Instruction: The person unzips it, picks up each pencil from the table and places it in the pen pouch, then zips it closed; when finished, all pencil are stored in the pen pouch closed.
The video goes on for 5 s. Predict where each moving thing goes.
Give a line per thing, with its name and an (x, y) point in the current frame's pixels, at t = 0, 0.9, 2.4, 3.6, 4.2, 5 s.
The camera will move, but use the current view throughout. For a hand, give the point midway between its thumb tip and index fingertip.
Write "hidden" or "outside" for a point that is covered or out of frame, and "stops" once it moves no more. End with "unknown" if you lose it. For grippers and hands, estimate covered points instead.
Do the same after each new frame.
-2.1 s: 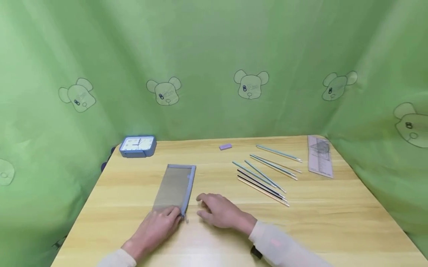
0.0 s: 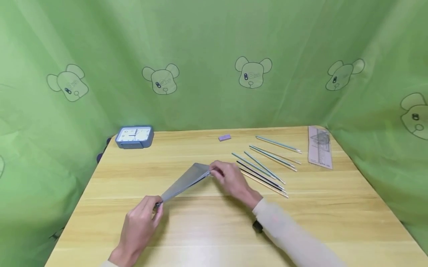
gray mesh zipper pen pouch: (187, 183) (190, 184) (189, 183) (178, 182) (178, 182) (186, 182)
yellow pencil: (263, 184) (263, 184) hidden (260, 189) (255, 201) (219, 195)
left hand: (172, 200) (195, 205) (191, 191) (188, 190) (190, 190) (197, 190)
right hand: (221, 171) (230, 163) (226, 158) (269, 189) (264, 199) (228, 190)

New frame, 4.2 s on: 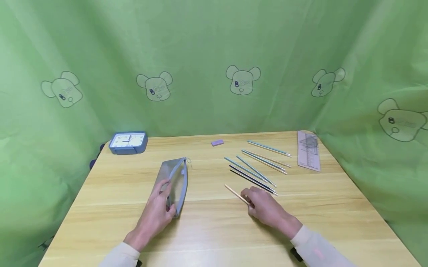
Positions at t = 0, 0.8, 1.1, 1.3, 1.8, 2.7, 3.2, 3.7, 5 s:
gray mesh zipper pen pouch: (172, 185) (180, 185) (185, 186) stops
yellow pencil: (246, 202) (211, 196) (199, 197) (196, 197) (192, 191) hidden hidden hidden hidden
black pencil: (253, 182) (253, 182) (253, 182) (253, 182) (253, 182) (253, 182) (253, 182) (250, 181) (239, 202)
left hand: (183, 192) (191, 192) (195, 193) (198, 194) (200, 194) (193, 189) stops
right hand: (256, 200) (221, 192) (208, 190) (204, 187) (200, 182) (221, 179) (259, 175) (257, 179) (250, 199)

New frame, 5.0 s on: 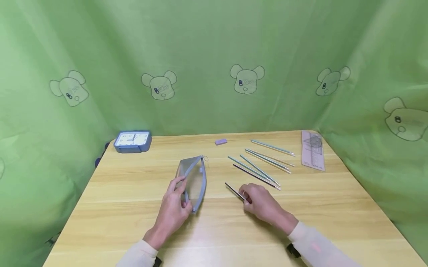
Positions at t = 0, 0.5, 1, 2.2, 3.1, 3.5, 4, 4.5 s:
black pencil: (244, 199) (229, 189) (203, 197) hidden hidden hidden hidden hidden
dark navy pencil: (257, 177) (257, 177) (257, 177) (257, 177) (256, 179) (255, 177) (254, 183) (246, 202)
right hand: (253, 198) (235, 181) (210, 188) (204, 181) (257, 173) (260, 173) (261, 182) (255, 200)

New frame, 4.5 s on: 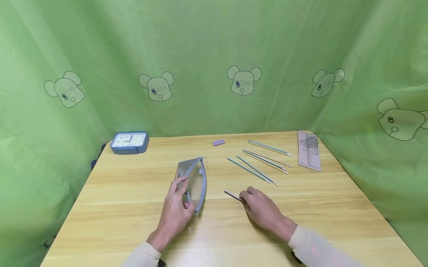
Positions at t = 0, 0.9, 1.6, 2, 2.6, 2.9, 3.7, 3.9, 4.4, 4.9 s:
dark navy pencil: (244, 202) (233, 192) (201, 200) (199, 194) hidden hidden hidden hidden hidden hidden
teal pencil: (251, 171) (251, 171) (251, 171) (251, 171) (251, 171) (251, 171) (251, 171) (240, 177) (238, 180) (230, 198)
left hand: (200, 190) (201, 191) (206, 192) (208, 191) (204, 190) stops
right hand: (253, 200) (239, 183) (207, 185) (208, 178) (213, 189) (232, 192) (259, 175) (259, 175) (258, 176) (252, 189)

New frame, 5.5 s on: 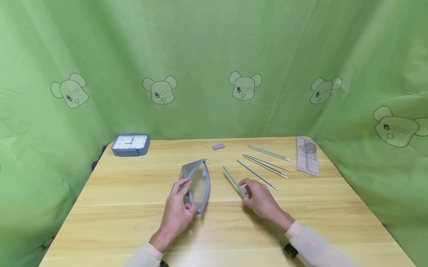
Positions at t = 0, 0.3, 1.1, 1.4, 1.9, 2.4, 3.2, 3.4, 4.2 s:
teal pencil: (239, 188) (233, 186) (209, 196) (207, 200) hidden hidden hidden hidden hidden
teal pencil: (257, 175) (257, 175) (257, 175) (257, 175) (257, 175) (257, 175) (260, 176) (258, 181) (248, 193)
left hand: (202, 192) (203, 192) (211, 197) (214, 196) (210, 192) (208, 191) stops
right hand: (253, 192) (246, 190) (218, 191) (213, 188) (210, 190) (231, 184) (265, 176) (263, 180) (254, 193)

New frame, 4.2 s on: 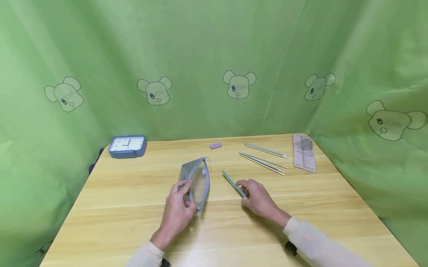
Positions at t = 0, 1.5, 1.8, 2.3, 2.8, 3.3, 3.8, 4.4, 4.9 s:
teal pencil: (239, 190) (204, 195) (202, 195) hidden hidden hidden hidden hidden hidden
yellow pencil: (261, 165) (261, 165) (261, 165) (261, 165) (261, 165) (260, 164) (258, 170) (242, 184) (236, 191)
right hand: (251, 191) (210, 183) (207, 182) (209, 187) (253, 171) (276, 169) (271, 173) (256, 185) (249, 193)

